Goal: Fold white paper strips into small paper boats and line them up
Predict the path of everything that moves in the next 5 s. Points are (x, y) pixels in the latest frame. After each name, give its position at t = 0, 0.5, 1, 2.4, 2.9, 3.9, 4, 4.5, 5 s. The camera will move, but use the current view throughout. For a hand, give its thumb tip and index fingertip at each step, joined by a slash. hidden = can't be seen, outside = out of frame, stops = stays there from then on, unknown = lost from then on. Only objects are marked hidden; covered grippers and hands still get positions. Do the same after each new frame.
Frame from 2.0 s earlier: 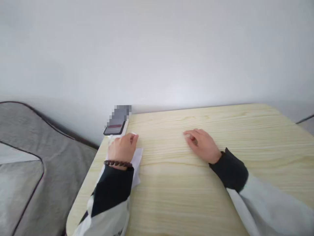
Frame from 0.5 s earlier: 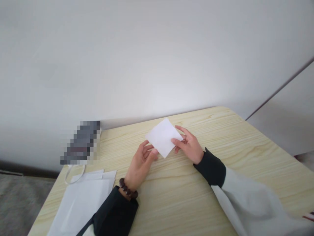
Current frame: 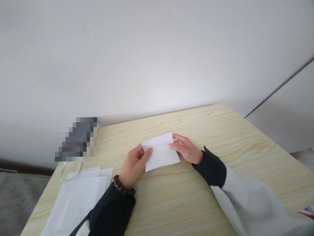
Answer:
small white paper sheet: (160, 151) (161, 154) (160, 154) (159, 155) (159, 158) (158, 158) (158, 157) (163, 159) (169, 158)
left hand: (155, 150)/(156, 147) (150, 146)/(152, 144) (155, 148)/(154, 148) (155, 149)/(154, 148) (158, 151)/(156, 153) (156, 152)/(155, 152) (156, 151)/(156, 153) (159, 155)/(159, 156) (153, 150)/(155, 153)
right hand: (166, 147)/(163, 144) (169, 148)/(163, 149) (167, 149)/(162, 144) (165, 153)/(163, 149) (166, 155)/(164, 152) (173, 148)/(172, 152) (171, 148)/(168, 151) (167, 154)/(168, 158) (172, 151)/(173, 155)

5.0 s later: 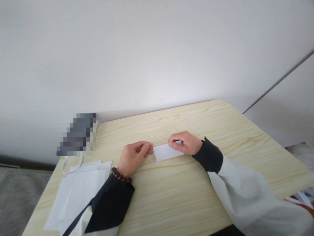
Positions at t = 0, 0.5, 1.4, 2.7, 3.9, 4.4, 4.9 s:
small white paper sheet: (168, 151) (160, 154) (159, 145) (157, 148) stops
left hand: (152, 144)/(154, 147) (157, 148)/(156, 152) (156, 151)/(159, 143) (152, 150)/(158, 142) (152, 150)/(157, 143) (156, 150)/(156, 143) (154, 145)/(154, 140)
right hand: (171, 144)/(171, 148) (171, 145)/(171, 149) (167, 141)/(165, 137) (165, 146)/(158, 147) (169, 149)/(162, 148) (168, 148)/(162, 148) (169, 144)/(166, 148)

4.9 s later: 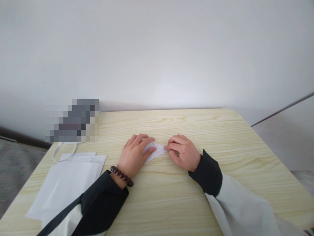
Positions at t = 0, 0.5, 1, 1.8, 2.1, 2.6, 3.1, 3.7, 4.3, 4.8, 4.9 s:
small white paper sheet: (156, 150) (155, 158) (157, 163) (158, 163) (158, 166) (157, 165) (161, 167) (157, 166) (161, 166) (161, 164) (161, 162)
left hand: (154, 147)/(154, 141) (157, 146)/(156, 147) (159, 152)/(161, 155) (160, 151)/(160, 157) (157, 153)/(158, 158) (156, 154)/(157, 159) (155, 154)/(158, 158) (156, 155)/(155, 162) (153, 155)/(157, 160) (158, 157)/(162, 160) (158, 156)/(162, 157)
right hand: (170, 149)/(165, 152) (163, 150)/(164, 152) (165, 153)/(165, 156) (167, 153)/(168, 158) (168, 154)/(170, 159) (170, 154)/(170, 159) (170, 154)/(173, 160) (172, 155)/(172, 160) (171, 153)/(176, 159) (170, 151)/(173, 155) (170, 149)/(171, 152)

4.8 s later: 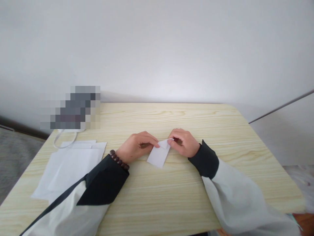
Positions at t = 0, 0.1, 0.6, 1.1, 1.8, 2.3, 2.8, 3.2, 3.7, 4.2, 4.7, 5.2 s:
small white paper sheet: (159, 153) (159, 151) (158, 136) (160, 133) (159, 132) (159, 132) (159, 132) (159, 132) (160, 132) (160, 133) (160, 133) (161, 135)
left hand: (156, 146)/(160, 149) (156, 145)/(160, 147) (153, 141)/(156, 140) (155, 144)/(159, 137) (157, 148)/(160, 139) (157, 148)/(163, 139) (158, 147)/(163, 140) (158, 147)/(165, 139) (158, 147)/(163, 141) (157, 147)/(162, 141) (157, 147)/(163, 140) (155, 139)/(158, 134)
right hand: (168, 141)/(170, 145) (168, 140)/(169, 142) (163, 153)/(161, 141) (166, 142)/(164, 141) (166, 133)/(167, 133) (165, 133)/(169, 134) (166, 133)/(169, 134) (165, 133)/(170, 134) (170, 134)/(169, 128) (171, 134)/(169, 126) (168, 135)/(168, 126) (167, 136)/(165, 130)

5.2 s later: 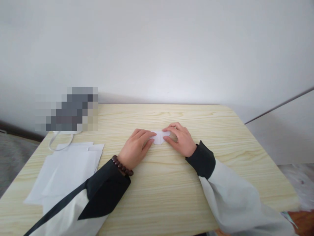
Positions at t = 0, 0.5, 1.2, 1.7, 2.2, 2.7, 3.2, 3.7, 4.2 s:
left hand: (153, 140)/(157, 136) (152, 140)/(153, 132) (153, 140)/(156, 132) (152, 142)/(157, 137) (153, 138)/(150, 138) (151, 135)/(149, 124) (155, 137)/(150, 132) (155, 139)/(152, 136) (154, 138)/(155, 139)
right hand: (165, 138)/(163, 131) (165, 138)/(161, 131) (162, 138)/(160, 136) (168, 140)/(161, 138) (169, 139)/(167, 138) (165, 131)/(163, 131) (162, 139)/(162, 127) (162, 143)/(158, 142) (157, 142)/(159, 138)

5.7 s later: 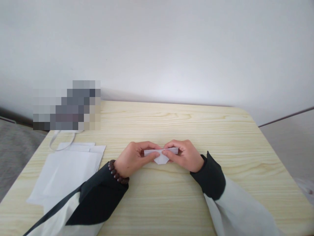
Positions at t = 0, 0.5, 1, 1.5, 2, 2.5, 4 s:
small white paper sheet: (161, 155) (161, 154) (163, 156) (161, 152) (161, 145) (161, 141) (161, 141)
left hand: (159, 154)/(161, 152) (155, 151)/(161, 147) (155, 154)/(164, 149) (157, 149)/(158, 145) (152, 145)/(157, 144) (153, 146)/(157, 146) (152, 144)/(155, 140)
right hand: (163, 153)/(163, 153) (171, 152)/(162, 148) (170, 153)/(163, 150) (167, 151)/(166, 150) (173, 147)/(168, 148) (170, 147)/(168, 146) (172, 142)/(165, 140)

